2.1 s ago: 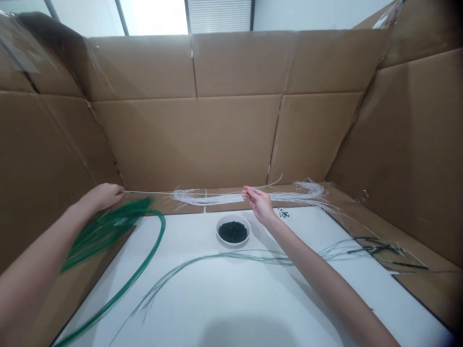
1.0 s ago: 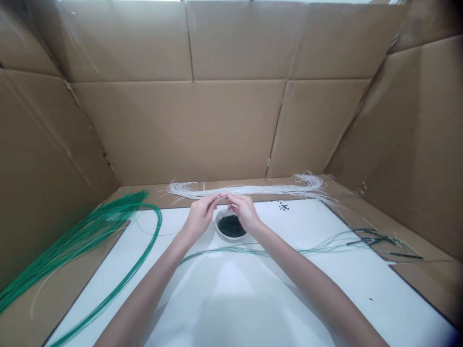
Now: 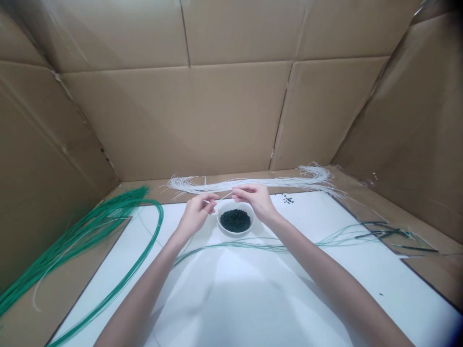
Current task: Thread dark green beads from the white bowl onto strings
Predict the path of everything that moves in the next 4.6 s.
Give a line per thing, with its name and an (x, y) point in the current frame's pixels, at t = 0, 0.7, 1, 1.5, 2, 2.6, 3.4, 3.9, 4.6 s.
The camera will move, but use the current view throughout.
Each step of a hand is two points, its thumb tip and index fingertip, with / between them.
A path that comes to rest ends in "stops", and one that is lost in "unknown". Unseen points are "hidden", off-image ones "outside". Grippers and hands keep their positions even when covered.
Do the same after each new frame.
long white string: (144, 226) (147, 231) (146, 231) (142, 233) (138, 235) (144, 237) (146, 235) stops
left hand: (216, 202)/(219, 199) (223, 205)/(225, 206) (221, 205)/(223, 208) (221, 213)/(223, 216) (224, 209)/(226, 213) (232, 212)/(235, 213) (233, 213)/(234, 214) (232, 215)/(235, 214) (231, 219)/(234, 217)
right hand: (234, 193)/(232, 192) (232, 202)/(230, 202) (232, 201)/(231, 201) (240, 229)/(234, 227) (240, 216)/(234, 220) (238, 213)/(240, 211) (238, 214)/(239, 212) (238, 214)/(240, 213) (237, 217)/(239, 218)

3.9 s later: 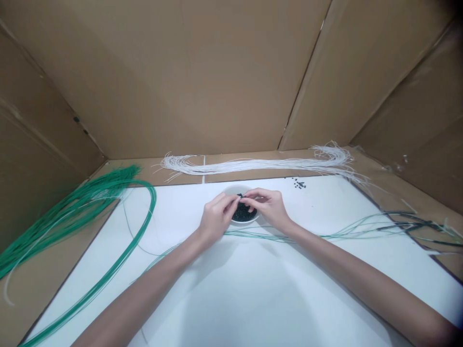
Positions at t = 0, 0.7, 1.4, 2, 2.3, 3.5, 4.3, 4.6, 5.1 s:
left hand: (237, 202)/(240, 201) (234, 207)/(239, 204) (231, 206)/(239, 201) (231, 204)/(236, 201) (230, 205)/(234, 206) (235, 198)/(240, 197) (234, 199)/(240, 197) (234, 199)/(241, 196) (234, 199)/(239, 175)

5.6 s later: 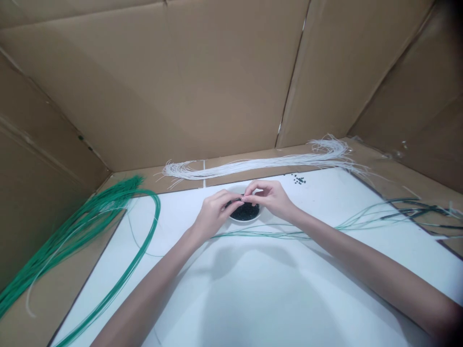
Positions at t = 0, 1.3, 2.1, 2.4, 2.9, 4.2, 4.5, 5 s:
left hand: (240, 203)/(242, 201) (229, 195)/(229, 197) (231, 197)/(232, 198) (233, 197)/(233, 199) (234, 198)/(234, 201) (234, 204)/(240, 202) stops
right hand: (244, 200)/(247, 200) (243, 200)/(239, 198) (246, 198)/(244, 193) (247, 198)/(243, 191) (246, 199)/(242, 193) (246, 201)/(241, 198) stops

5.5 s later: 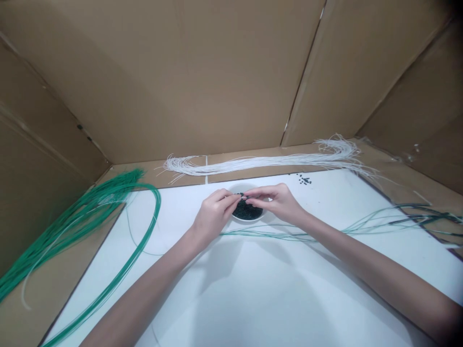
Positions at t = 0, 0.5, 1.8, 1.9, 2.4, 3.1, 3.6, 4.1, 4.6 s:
left hand: (237, 202)/(242, 200) (243, 204)/(246, 202) (238, 196)/(236, 197) (238, 196)/(236, 196) (237, 196)/(238, 193) (228, 197)/(233, 197) (235, 196)/(234, 195) (233, 193)/(233, 196) (237, 196)/(237, 198)

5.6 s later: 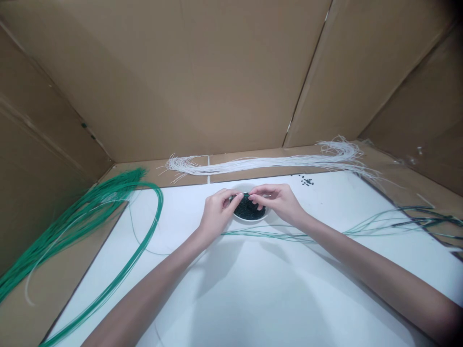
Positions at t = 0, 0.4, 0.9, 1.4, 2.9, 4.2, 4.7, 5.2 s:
left hand: (241, 196)/(244, 197) (238, 194)/(239, 196) (239, 194)/(241, 197) (241, 196)/(242, 198) (244, 199)/(247, 198) (246, 204)/(252, 202) (247, 206)/(253, 204) (244, 202)/(250, 200)

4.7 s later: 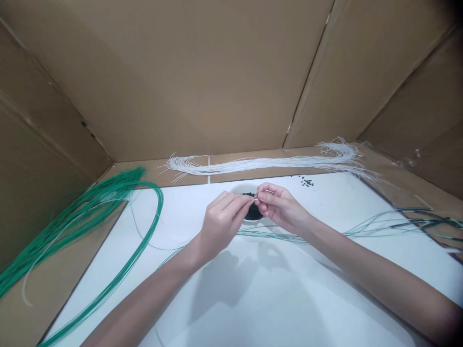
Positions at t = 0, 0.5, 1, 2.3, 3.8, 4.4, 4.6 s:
left hand: (249, 206)/(255, 204) (245, 202)/(251, 200) (246, 203)/(252, 201) (248, 203)/(254, 200) (244, 200)/(246, 201) (240, 198)/(243, 200) (240, 198)/(242, 199)

